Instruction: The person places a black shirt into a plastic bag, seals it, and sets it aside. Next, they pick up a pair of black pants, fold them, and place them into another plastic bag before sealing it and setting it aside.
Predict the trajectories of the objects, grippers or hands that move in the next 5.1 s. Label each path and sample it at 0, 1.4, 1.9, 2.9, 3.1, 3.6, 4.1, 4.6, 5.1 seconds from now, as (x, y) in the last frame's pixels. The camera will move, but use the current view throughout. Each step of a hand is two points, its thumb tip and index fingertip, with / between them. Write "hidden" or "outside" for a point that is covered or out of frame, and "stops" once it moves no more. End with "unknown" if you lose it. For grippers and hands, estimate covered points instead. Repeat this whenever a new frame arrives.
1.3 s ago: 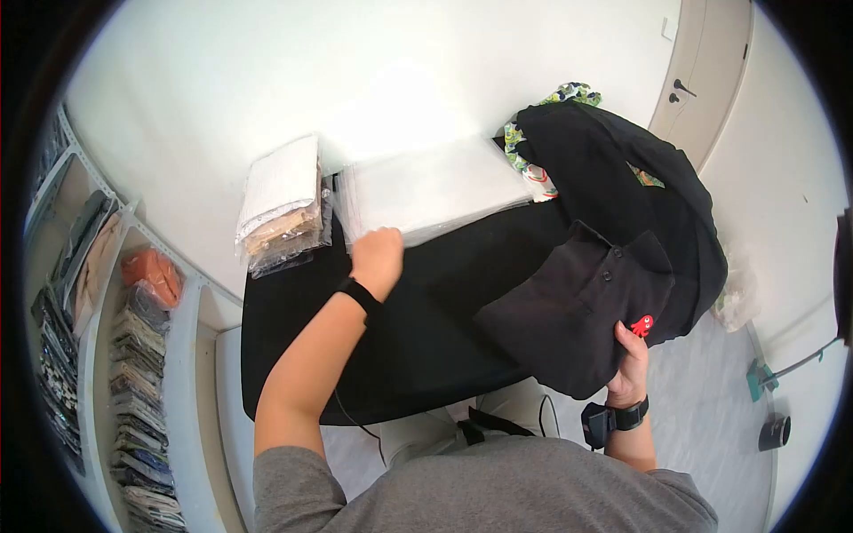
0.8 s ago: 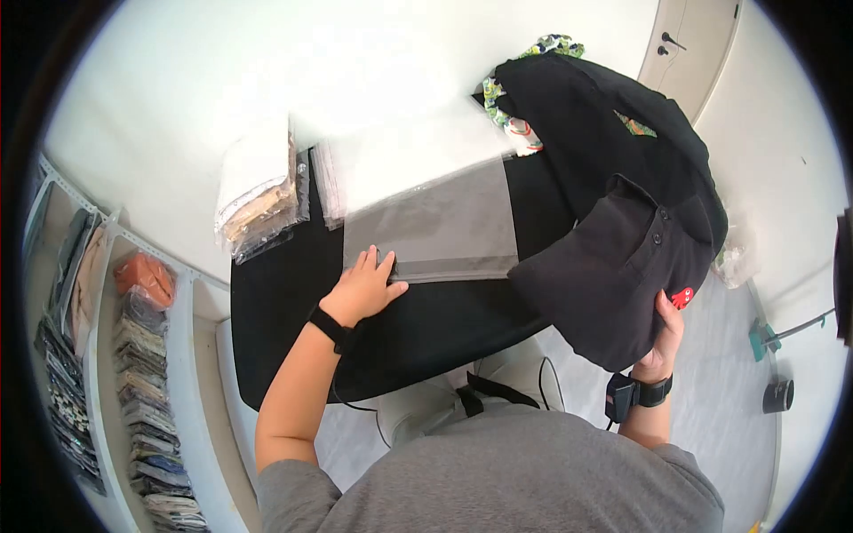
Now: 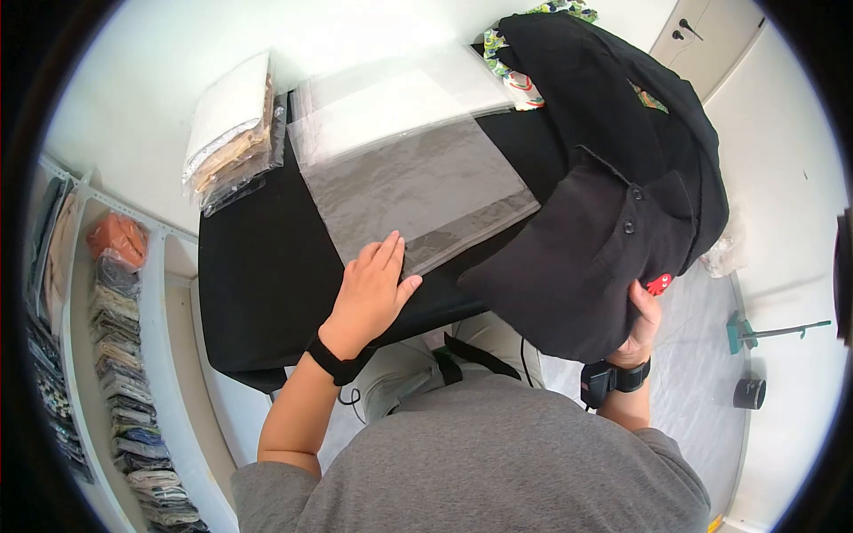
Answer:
black polo shirt with red emblem: (584, 257) (438, 210) (436, 214) (425, 200) (400, 195) (366, 188) (352, 199) (344, 192) (313, 224)
clear plastic bag: (407, 187) (403, 149) (415, 161) (401, 192) (397, 200) (388, 212) (370, 223) (363, 228) (347, 266)
left hand: (414, 281)/(405, 245) (381, 250)/(409, 204) (376, 236)/(359, 252) (386, 277)/(384, 298) (394, 286)/(390, 306) (386, 318)/(385, 337) (387, 341)/(385, 358) (386, 351)/(381, 367) (351, 392)/(354, 400)
right hand: (638, 284)/(618, 253) (471, 221)/(460, 219) (475, 205)/(461, 207) (451, 198)/(436, 194) (411, 217)/(406, 208) (369, 194)/(361, 192) (400, 185)/(407, 185) (375, 184)/(366, 186) (327, 238)/(329, 228)

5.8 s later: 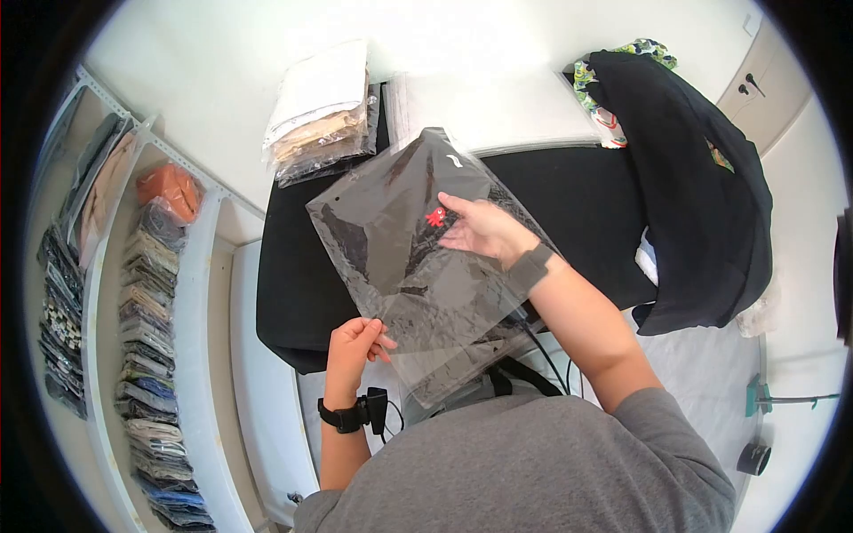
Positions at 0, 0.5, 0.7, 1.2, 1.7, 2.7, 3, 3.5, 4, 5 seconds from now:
black polo shirt with red emblem: (397, 208) (400, 207) (398, 209) (394, 216) (363, 225) (353, 230) (358, 235) (372, 239) (376, 238) (486, 209)
clear plastic bag: (426, 261) (426, 261) (424, 263) (423, 267) (409, 264) (385, 276) (388, 283) (396, 291) (402, 291) (495, 266)
left hand: (376, 321)/(384, 331) (375, 321)/(384, 333) (374, 320)/(383, 334) (361, 315)/(374, 328) (333, 295)/(324, 283) (308, 283)/(295, 287) (316, 292)/(296, 290) (312, 288)/(298, 290) (324, 281)/(323, 281) (396, 251)/(388, 245)
right hand: (443, 195)/(433, 213) (437, 225)/(461, 174) (441, 239)/(461, 189) (408, 299)/(385, 249) (389, 296)/(361, 265) (415, 199)/(441, 210) (440, 237)/(468, 224) (459, 251)/(474, 249) (447, 239)/(441, 235) (576, 220)/(578, 225)

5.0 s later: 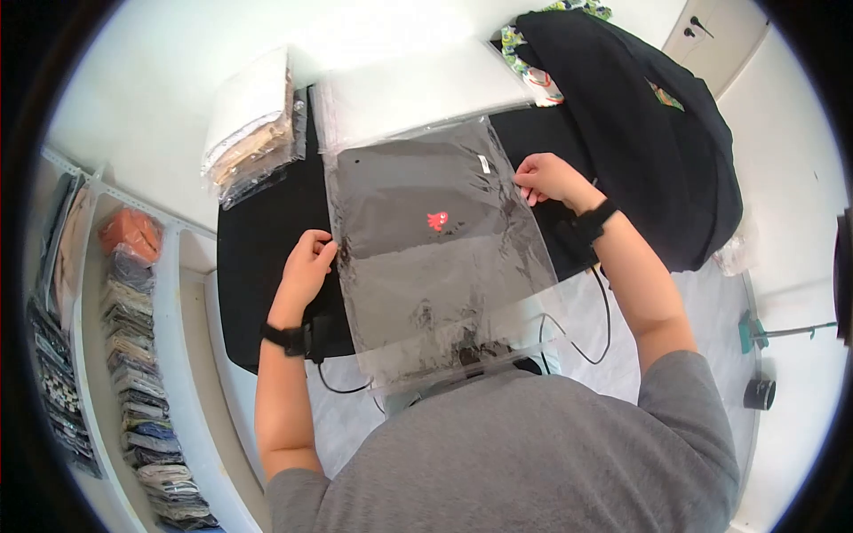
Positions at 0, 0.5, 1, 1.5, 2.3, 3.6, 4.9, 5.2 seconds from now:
black polo shirt with red emblem: (420, 191) (420, 191) (402, 178) (395, 118) (404, 88) (414, 218) (419, 220) (435, 217)
clear plastic bag: (437, 247) (435, 256) (392, 110) (379, 70) (377, 58) (379, 243) (383, 264) (393, 259)
left hand: (336, 250)/(329, 246) (366, 321)/(368, 287) (218, 144)/(246, 143) (219, 122)/(245, 127) (241, 132)/(272, 131) (292, 321)/(299, 328) (386, 240)/(364, 199) (371, 233)/(396, 194)
right hand: (516, 184)/(519, 190) (533, 257)/(528, 231) (555, 43)/(532, 53) (538, 26)/(516, 36) outside (316, 367)/(322, 328) (505, 225)/(505, 201) (533, 218)/(525, 191)

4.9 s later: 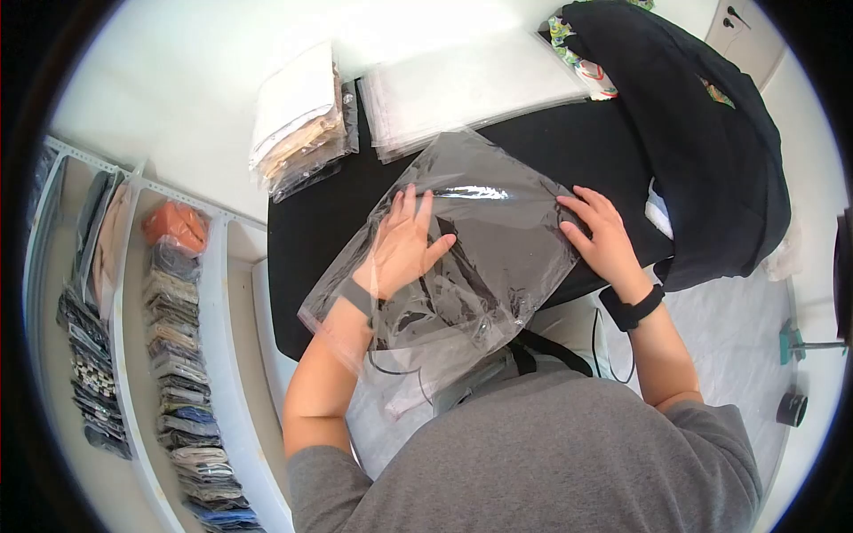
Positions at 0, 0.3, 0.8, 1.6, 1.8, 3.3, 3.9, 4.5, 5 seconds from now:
black polo shirt with red emblem: (480, 216) (496, 214) (501, 208) (489, 205) (494, 204) (475, 214) (456, 262) (444, 271) (379, 249)
clear plastic bag: (443, 260) (453, 255) (468, 241) (452, 250) (459, 254) (437, 270) (408, 283) (394, 289) (337, 242)
left hand: (446, 236)/(423, 194) (431, 229)/(456, 190) (483, 210)/(495, 165) (430, 235)/(437, 193) (443, 255)/(464, 213) (320, 364)/(361, 358) (226, 383)/(251, 379) (398, 364)/(420, 347) (206, 270)/(232, 265)
right hand: (567, 224)/(567, 199) (593, 217)/(586, 190) (591, 213)/(592, 192) (588, 216)/(584, 188) (589, 216)/(585, 190) (490, 328)/(464, 313) (421, 215)/(413, 199) (348, 208)/(365, 199) (481, 3)/(460, 38)

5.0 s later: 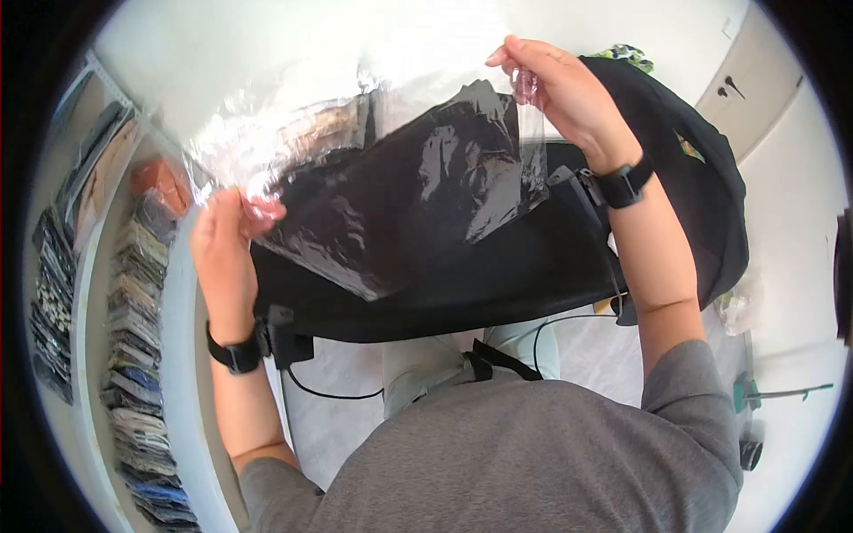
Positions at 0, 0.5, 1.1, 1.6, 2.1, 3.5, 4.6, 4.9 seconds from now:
black polo shirt with red emblem: (407, 189) (455, 130) (468, 202) (475, 226) (470, 224) (469, 211) (464, 219) (462, 221)
clear plastic bag: (386, 167) (457, 107) (479, 205) (480, 268) (477, 240) (470, 208) (464, 216) (461, 216)
left hand: (228, 191)/(251, 196) (324, 36)/(336, 46) (383, 273)/(394, 269) (397, 319)/(402, 303) (382, 260)/(386, 273) (449, 257)/(456, 216) (467, 251)/(472, 203) (465, 249)/(468, 202)
right hand: (513, 43)/(490, 64) (572, 45)/(555, 53) (574, 238)/(567, 238) (567, 284)/(561, 277) (567, 255)/(564, 264) (479, 260)/(479, 225) (498, 243)/(475, 211) (500, 237)/(477, 205)

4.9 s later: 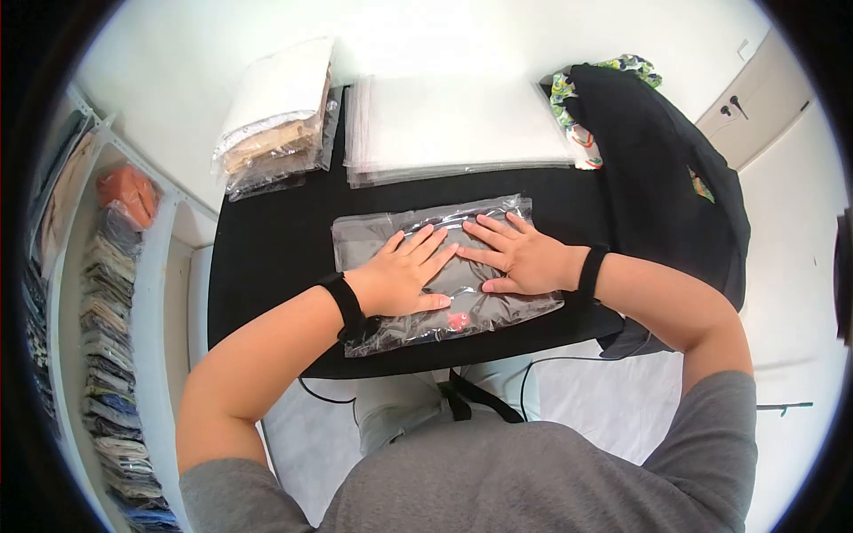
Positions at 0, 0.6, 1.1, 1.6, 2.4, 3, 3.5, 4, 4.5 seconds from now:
black polo shirt with red emblem: (443, 273) (445, 276) (444, 281) (439, 283) (422, 281) (423, 270) (424, 270) (426, 274) (286, 70)
clear plastic bag: (443, 273) (445, 276) (444, 280) (439, 280) (422, 288) (425, 270) (427, 270) (430, 274) (286, 70)
left hand: (445, 306)/(451, 247) (444, 301)/(450, 244) (382, 378)/(387, 328) (362, 338)/(369, 322) (310, 316)/(325, 293) (333, 263)/(336, 275) (338, 268)/(331, 278) (363, 282)/(375, 266) (203, 77)/(220, 77)
right hand: (486, 290)/(461, 250) (485, 290)/(461, 250) (534, 345)/(518, 306) (539, 339)/(525, 292) (521, 284)/(507, 268) (520, 243)/(520, 258) (522, 258)/(519, 264) (522, 271)/(517, 262) (543, 249)/(532, 251)

